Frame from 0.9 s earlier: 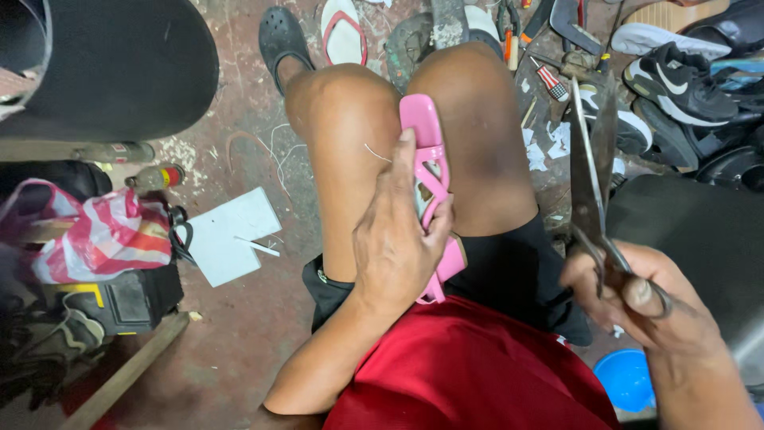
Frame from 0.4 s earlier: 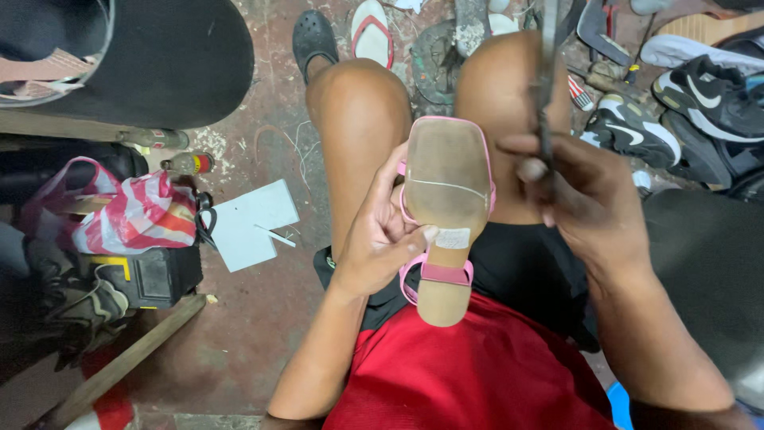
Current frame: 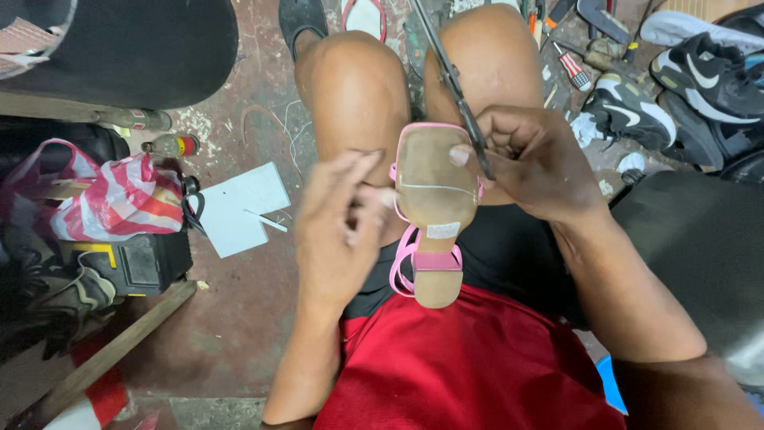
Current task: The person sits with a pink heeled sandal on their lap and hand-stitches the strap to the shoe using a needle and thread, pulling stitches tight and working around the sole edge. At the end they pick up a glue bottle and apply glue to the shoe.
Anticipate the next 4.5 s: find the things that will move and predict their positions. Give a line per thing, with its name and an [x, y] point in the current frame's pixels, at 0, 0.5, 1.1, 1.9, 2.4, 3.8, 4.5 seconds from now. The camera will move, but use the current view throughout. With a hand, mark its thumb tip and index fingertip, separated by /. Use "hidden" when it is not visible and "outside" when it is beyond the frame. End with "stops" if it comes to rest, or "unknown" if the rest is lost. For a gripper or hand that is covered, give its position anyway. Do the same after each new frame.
pink heeled sandal: [437, 209] [421, 200] [422, 193] [422, 193] [422, 193] [437, 206] outside
large metal scissors: [455, 86] [454, 91] [485, 208] [463, 190] [604, 97] hidden [570, 116]
piece of white thread: [436, 188] [428, 171] [409, 148] [405, 148] [228, 71] hidden hidden
left hand: [389, 198]/[369, 157] [399, 166]/[384, 158] [359, 160]/[345, 152] [364, 171]/[336, 183] [306, 131]/[310, 119] [400, 223]/[389, 199] [406, 36]/outside
right hand: [454, 155]/[473, 164] [451, 145]/[454, 137] [508, 256]/[537, 243] [506, 228]/[525, 225] [592, 150]/[578, 172] [535, 142]/[508, 152] [567, 110]/[583, 124]

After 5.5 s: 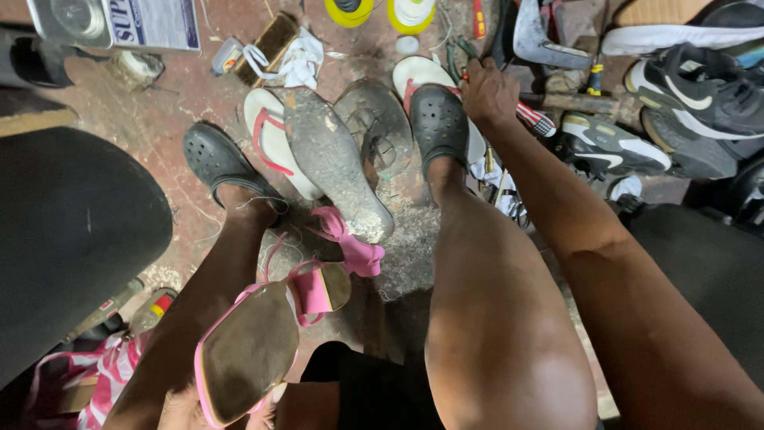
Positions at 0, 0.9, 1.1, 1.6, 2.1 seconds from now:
pink heeled sandal: [272, 328] outside hidden hidden hidden
small orange lighter: [467, 78] outside hidden hidden hidden
left hand: [270, 377]/[228, 353] outside unknown
right hand: [440, 58]/[454, 46] outside/[645, 314] unknown

